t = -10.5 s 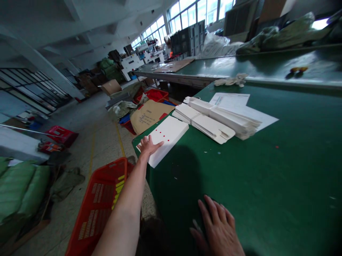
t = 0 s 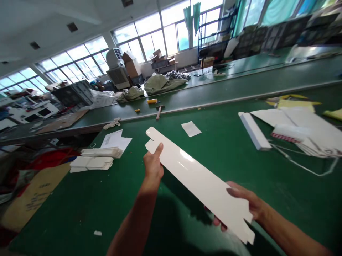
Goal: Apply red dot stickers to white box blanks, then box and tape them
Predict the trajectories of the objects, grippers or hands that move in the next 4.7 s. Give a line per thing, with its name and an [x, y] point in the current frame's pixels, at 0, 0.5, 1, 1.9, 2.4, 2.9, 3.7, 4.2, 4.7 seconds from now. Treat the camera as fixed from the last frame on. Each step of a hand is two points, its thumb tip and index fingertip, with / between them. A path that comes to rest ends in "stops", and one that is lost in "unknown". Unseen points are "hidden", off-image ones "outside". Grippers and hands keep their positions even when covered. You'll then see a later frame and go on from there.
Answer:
bunch of flat white box blanks: [199, 183] [306, 188] [270, 140] [249, 155] [242, 160] [259, 157] [247, 156] [241, 161] [245, 160]
clear packet of red dot stickers: [289, 134] [289, 134] [289, 134] [289, 134] [289, 134] [289, 134] [279, 134] [289, 145] [289, 145]
left hand: [162, 143]/[158, 141] [249, 139]/[238, 138] [280, 143]/[287, 141] unknown
right hand: [229, 189]/[206, 197] outside/[313, 197] [309, 187]/[299, 169] [310, 137]/[328, 138] [316, 136]/[328, 135] [283, 160]/[278, 163] [299, 131]/[291, 134] [288, 141]/[294, 134] [292, 142]/[298, 137]

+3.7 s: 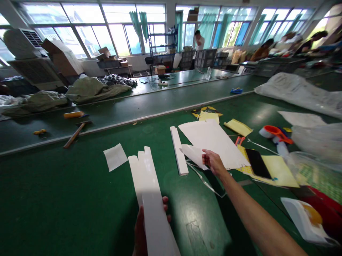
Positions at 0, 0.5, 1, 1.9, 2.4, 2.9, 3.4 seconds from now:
bunch of flat white box blanks: [152, 206] [153, 208] [153, 211] [154, 212] [155, 213] [159, 206] [153, 202]
clear packet of red dot stickers: [193, 155] [198, 170] stops
left hand: [144, 204]/[159, 197] [148, 209]/[157, 200] [151, 209]/[163, 206] unknown
right hand: [206, 150]/[203, 151] [203, 157]/[207, 149] [206, 157]/[209, 151] [209, 185]/[204, 171] [184, 255]/[169, 216] [183, 247]/[168, 213] [184, 198]/[180, 183]

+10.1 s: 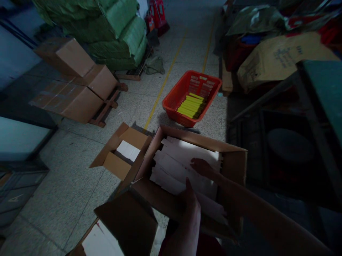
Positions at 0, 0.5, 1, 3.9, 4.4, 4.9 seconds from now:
large brown cardboard carton: [190, 181] [190, 181] [190, 181] [184, 171] [187, 170] [187, 168]
bunch of flat white box blanks: [187, 174] [184, 170] [184, 171] [186, 163] stops
right hand: [193, 164]/[192, 161] [189, 177]/[189, 171] [193, 166]/[193, 162] unknown

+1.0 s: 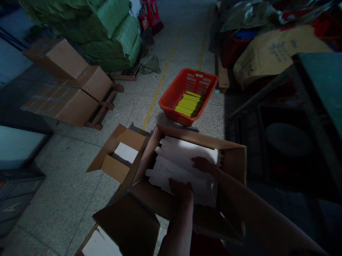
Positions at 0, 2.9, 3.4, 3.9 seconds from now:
large brown cardboard carton: [190, 178] [184, 171] stops
bunch of flat white box blanks: [184, 171] [186, 162] stops
left hand: [188, 184]/[175, 175] [168, 164]/[157, 161] [188, 170]/[171, 163] [183, 168]/[177, 166]

